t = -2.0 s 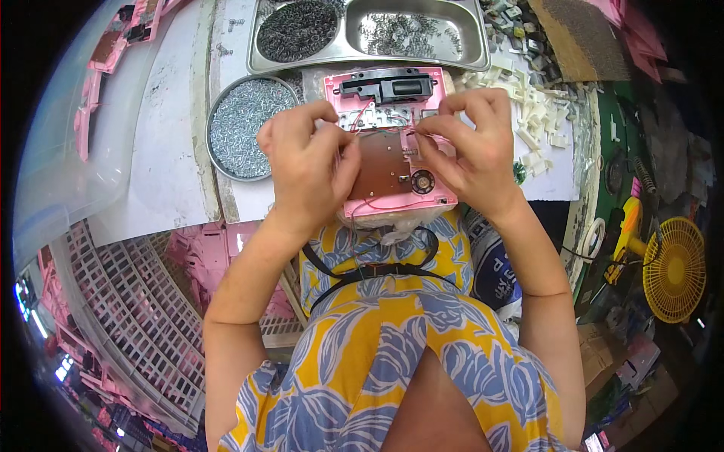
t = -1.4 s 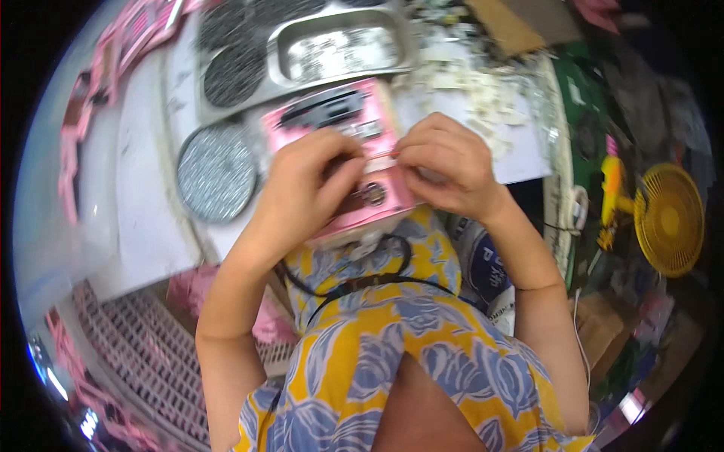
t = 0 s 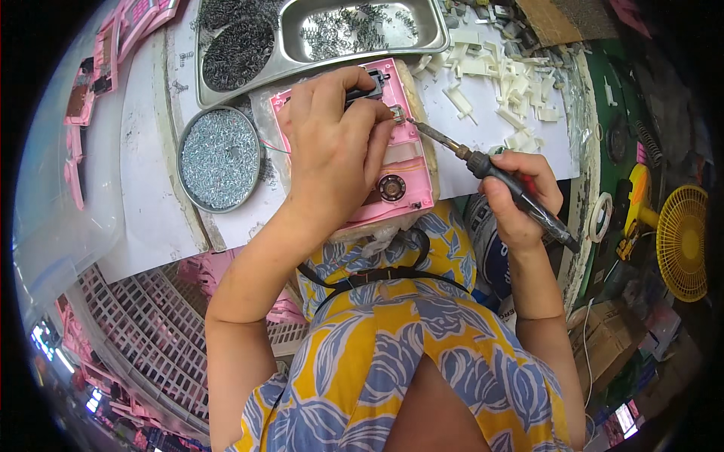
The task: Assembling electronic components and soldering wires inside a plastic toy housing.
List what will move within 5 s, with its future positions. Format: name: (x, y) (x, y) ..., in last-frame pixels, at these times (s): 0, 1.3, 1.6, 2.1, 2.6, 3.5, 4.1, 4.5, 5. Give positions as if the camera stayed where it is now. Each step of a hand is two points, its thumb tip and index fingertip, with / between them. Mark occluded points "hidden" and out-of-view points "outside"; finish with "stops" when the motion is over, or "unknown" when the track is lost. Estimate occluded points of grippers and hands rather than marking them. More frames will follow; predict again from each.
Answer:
black soldering iron: (498, 181) (493, 185) (504, 181) (491, 170) (480, 168) (522, 159) (430, 94) (412, 98) (470, 157)
left hand: (384, 125)/(381, 113) (385, 124)/(381, 114) (385, 123)/(380, 113) (388, 118)/(382, 110) (391, 116)/(382, 107) (316, 156)/(296, 133) (353, 124)/(347, 116) (351, 129)/(348, 126) (346, 119)/(333, 124)
right hand: (480, 182)/(495, 157) (476, 189)/(491, 166) (488, 183)/(505, 161) (471, 174)/(487, 149) (462, 172)/(477, 150) (508, 165)/(525, 140) (383, 115)/(375, 53) (365, 120)/(360, 61) (451, 166)/(460, 133)

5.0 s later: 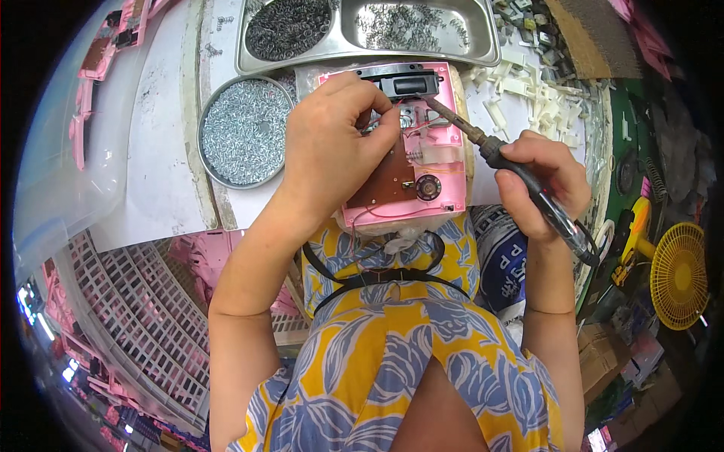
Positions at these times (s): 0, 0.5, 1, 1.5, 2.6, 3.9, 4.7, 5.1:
black soldering iron: (511, 169) (496, 166) (500, 163) (496, 159) (539, 176) (595, 191) (526, 227) (523, 220)
left hand: (393, 112)/(379, 114) (390, 112)/(379, 113) (392, 110)/(379, 114) (389, 110)/(377, 114) (389, 106)/(378, 113) (428, 176)/(433, 166) stops
right hand: (492, 175)/(507, 146) (474, 170)/(484, 144) (481, 171)/(486, 150) (475, 161)/(474, 141) (521, 182)/(536, 158) (584, 195)/(602, 175) (513, 233)/(520, 217) (512, 225)/(514, 208)

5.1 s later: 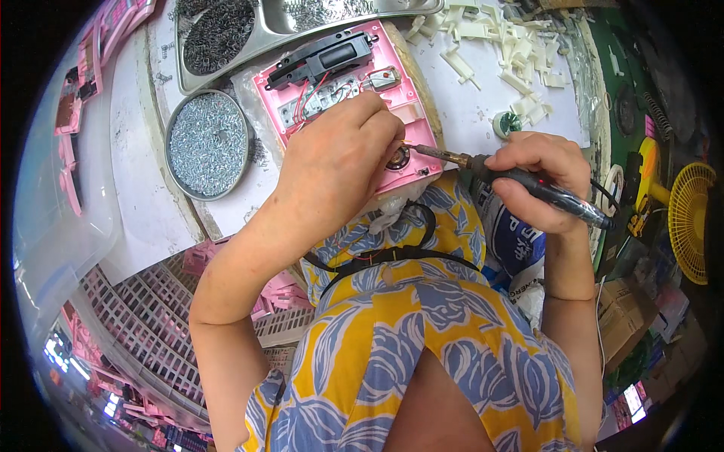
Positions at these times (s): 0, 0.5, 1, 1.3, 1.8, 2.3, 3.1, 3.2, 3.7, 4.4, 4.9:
black soldering iron: (507, 176) (524, 183) (514, 182) (511, 178) (666, 188) hidden hidden hidden hidden hidden hidden
left hand: (392, 147)/(393, 135) (381, 153)/(392, 140) (384, 163)/(397, 146) (385, 167)/(396, 149) (372, 169)/(381, 155) (369, 160)/(388, 138) (371, 101)/(378, 76) (355, 99)/(359, 79) (342, 115)/(348, 100) (336, 199)/(368, 130) (330, 200)/(365, 137)
right hand: (495, 184)/(494, 163) (513, 192)/(513, 165) (497, 190)/(498, 167) (494, 183)/(492, 161) (670, 188)/(670, 179) (670, 141)/(669, 137) (423, 151)/(426, 123) (424, 108)/(433, 89) (401, 76)/(414, 77) unknown

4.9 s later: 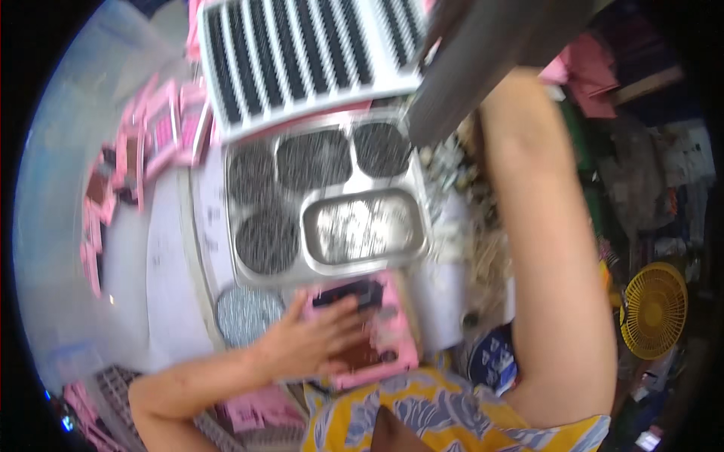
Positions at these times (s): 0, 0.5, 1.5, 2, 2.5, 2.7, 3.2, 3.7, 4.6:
gray electric screwdriver: (498, 54) hidden hidden hidden hidden (381, 236) (536, 366) (540, 365) (542, 373)
left hand: (341, 367)/(368, 329) (350, 363)/(375, 324) (336, 354)/(304, 315) (287, 342)/(277, 321) (247, 300)/(242, 303) (251, 308)/(245, 308) (369, 382)/(367, 379) (383, 381)/(374, 379) (398, 373)/(396, 371)

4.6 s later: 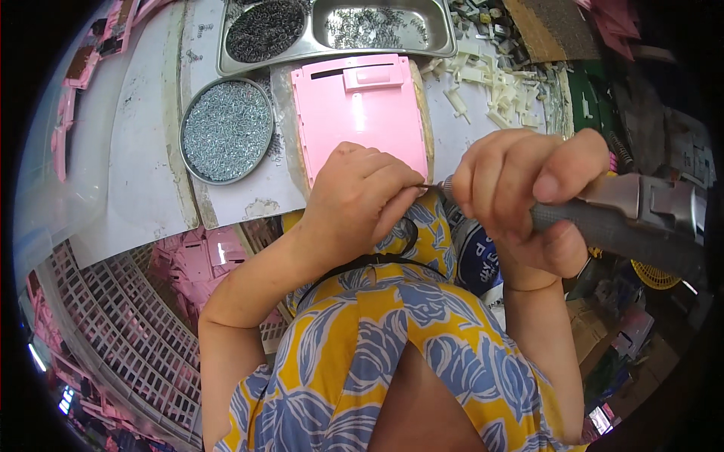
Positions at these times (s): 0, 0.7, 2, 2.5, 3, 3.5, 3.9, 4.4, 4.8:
gray electric screwdriver: (588, 219) (581, 186) (599, 160) (613, 145) (532, 6) (464, 2) outside outside outside
left hand: (413, 195)/(412, 187) (355, 155)/(351, 144) (368, 176)/(373, 161) (389, 182)/(385, 169) (360, 130)/(346, 138) (355, 131)/(354, 119) (318, 130)/(304, 123) (243, 125)/(235, 132) (242, 124)/(232, 131)
right hand: (569, 253)/(556, 181) (595, 214)/(580, 148) (655, 250)/(641, 143) (654, 209)/(627, 125) outside (509, 33)/outside outside outside outside

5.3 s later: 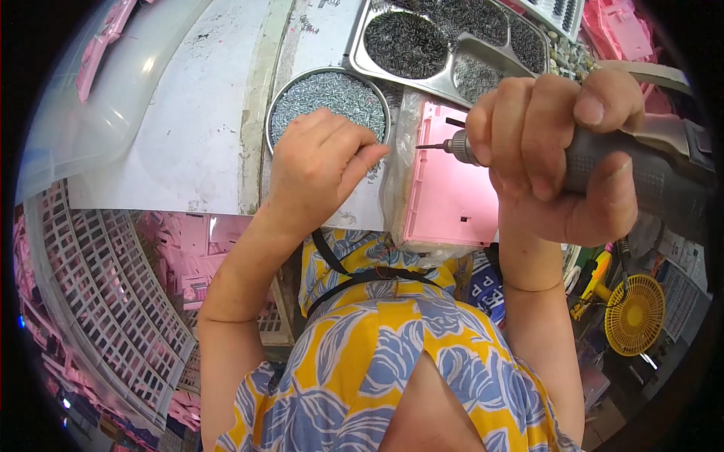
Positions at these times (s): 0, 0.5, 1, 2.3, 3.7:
pink toy housing with circuit board: (455, 179) (455, 179) (455, 179) (455, 179) (206, 260)
pink plastic cover panel: (457, 174) (457, 174) (457, 174) (457, 174) (203, 256)
gray electric screwdriver: (594, 160) (606, 230) (595, 259) (582, 234) (640, 264)
left hand: (377, 147)/(365, 146) (416, 201)/(412, 189) (426, 215)/(421, 207) (417, 191)/(415, 181) (208, 282)/(207, 270)
right hand: (635, 185)/(603, 108) (637, 291)/(625, 207) (615, 301)/(598, 222) (583, 246)/(551, 175) (669, 313)/(674, 271)

